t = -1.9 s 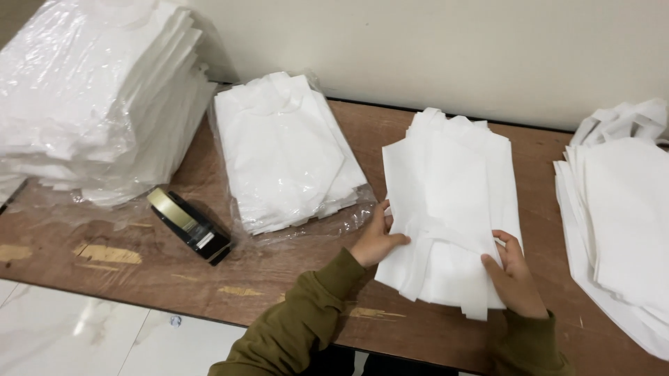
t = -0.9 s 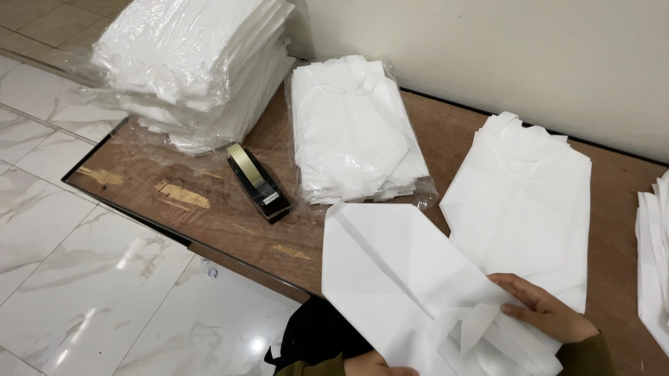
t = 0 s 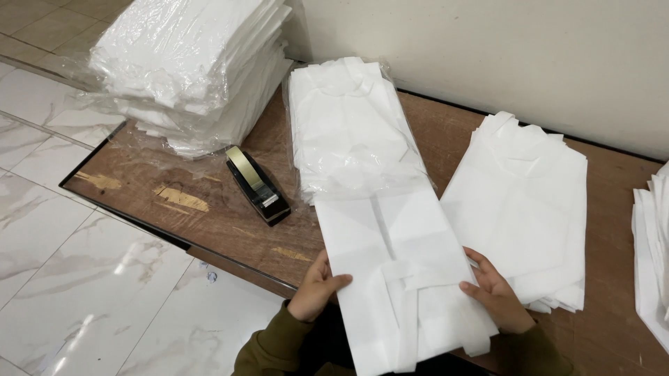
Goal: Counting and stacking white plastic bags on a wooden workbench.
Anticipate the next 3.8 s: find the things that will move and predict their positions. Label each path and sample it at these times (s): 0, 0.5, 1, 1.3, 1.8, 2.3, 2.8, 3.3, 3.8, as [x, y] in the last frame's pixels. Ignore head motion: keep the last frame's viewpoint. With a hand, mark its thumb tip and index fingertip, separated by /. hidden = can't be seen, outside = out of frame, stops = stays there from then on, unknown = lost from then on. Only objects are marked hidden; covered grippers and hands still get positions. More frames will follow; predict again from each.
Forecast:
folded white bag: [395, 261] [375, 222] [365, 190] [359, 172] [355, 154] [352, 138] [351, 130] stops
left hand: [350, 277]/[345, 246] [329, 231]/[322, 209] [330, 240]/[327, 231] [328, 230]/[322, 220] [321, 209]/[317, 209] [315, 192]/[313, 198] [316, 175]/[309, 184] [377, 197]/[365, 177] [372, 191]/[367, 164]
right hand: [462, 282]/[461, 250] [438, 249]/[439, 226] [420, 237]/[425, 221] [412, 215]/[416, 209] [398, 198]/[413, 192] [394, 172]/[411, 170] [385, 172]/[417, 162] [388, 166]/[394, 139] [389, 168]/[392, 142]

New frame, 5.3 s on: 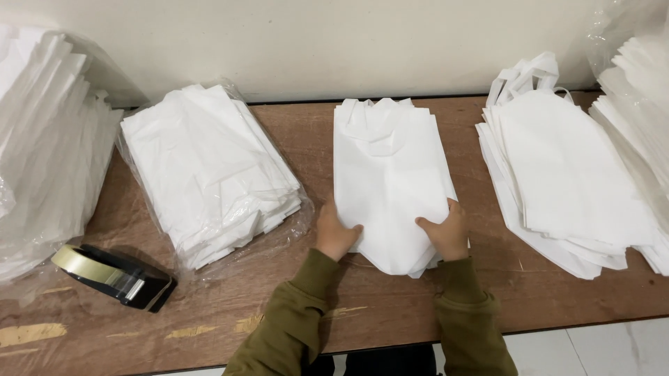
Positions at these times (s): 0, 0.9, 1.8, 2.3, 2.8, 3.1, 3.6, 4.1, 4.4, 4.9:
folded white bag: [390, 186] [385, 203] [329, 308] [326, 292] [318, 280] [291, 287] [265, 286] [248, 255] [235, 234] [223, 218]
left hand: [362, 224]/[329, 194] [368, 231]/[359, 212] [350, 346]/[344, 315] [302, 319]/[288, 291] [266, 301]/[281, 282] [237, 296]/[247, 280] [182, 276]/[151, 268] [181, 243]/[178, 237] [185, 252]/[181, 245] [180, 254]/[181, 247]
right hand: [419, 219]/[447, 202] [409, 220]/[420, 207] [404, 299]/[374, 297] [375, 272]/[360, 249] [378, 267]/[372, 235] [347, 285]/[346, 243] [320, 281]/[327, 241] [303, 253]/[309, 218] [281, 232]/[293, 202] [279, 269]/[286, 249]

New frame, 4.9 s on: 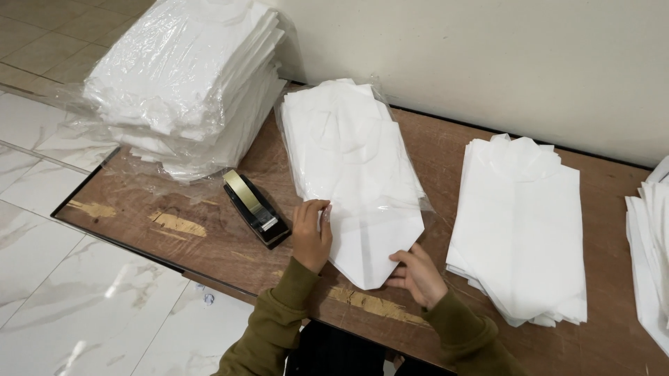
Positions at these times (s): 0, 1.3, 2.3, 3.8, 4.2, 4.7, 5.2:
folded white bag: [358, 193] [350, 160] [347, 152] stops
folded white bag: [520, 228] [520, 228] [520, 228] [520, 228] [522, 233] [520, 240] [514, 256]
left hand: [327, 209]/[329, 203] [343, 197]/[368, 171] [358, 199]/[376, 185] [498, 256]/[466, 229] [480, 259]/[458, 232] [482, 246]/[466, 227] [473, 248]/[463, 230]
right hand: [391, 256]/[396, 241] [369, 205]/[388, 194] [353, 221]/[362, 193] [579, 252]/[591, 267] [562, 270]/[592, 279] [573, 272]/[590, 266] [570, 280]/[574, 283]

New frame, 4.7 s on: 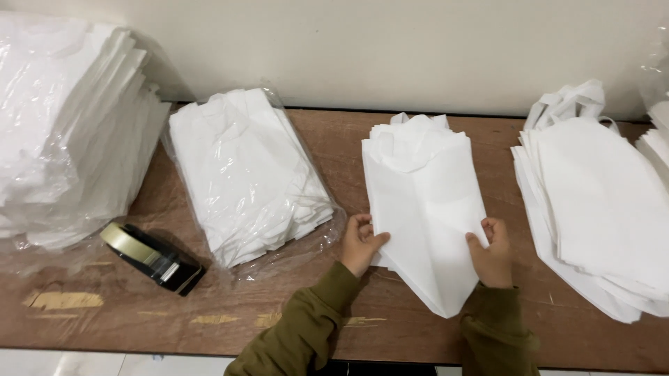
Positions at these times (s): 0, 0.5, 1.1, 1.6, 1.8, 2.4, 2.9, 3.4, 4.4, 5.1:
folded white bag: [423, 216] [421, 233] [433, 240] [424, 294] [389, 320] [362, 312] [351, 305] [317, 299] [319, 296] [322, 290]
left hand: [387, 234]/[372, 218] [379, 238]/[370, 222] [387, 249]/[380, 229] [401, 374]/[401, 323] outside/[384, 374] outside/[336, 342] [296, 347]/[302, 313] [253, 318]/[249, 280] [252, 231]/[254, 230] [266, 212]/[275, 202]
right hand: [470, 234]/[483, 224] [467, 243]/[472, 245] [483, 252]/[487, 236] [517, 312]/[500, 278] [464, 320]/[439, 290] [416, 300]/[404, 265] [414, 308]/[412, 273] [378, 304]/[375, 277] [363, 306]/[363, 272] [369, 294]/[371, 261]

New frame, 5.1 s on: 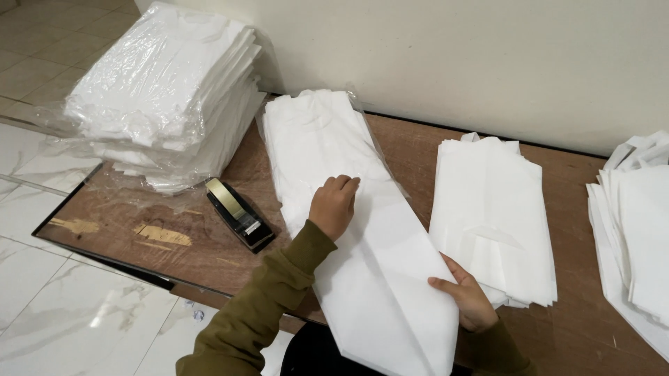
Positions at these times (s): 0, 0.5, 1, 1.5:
folded white bag: [378, 272] [365, 257] [340, 213] [340, 199]
left hand: [346, 189]/[356, 182] [308, 222]/[322, 197] [309, 222]/[318, 213] [321, 214]/[332, 197]
right hand: [430, 279]/[432, 253] [417, 261]/[427, 244] [386, 221]/[406, 214] [374, 236]/[386, 218]

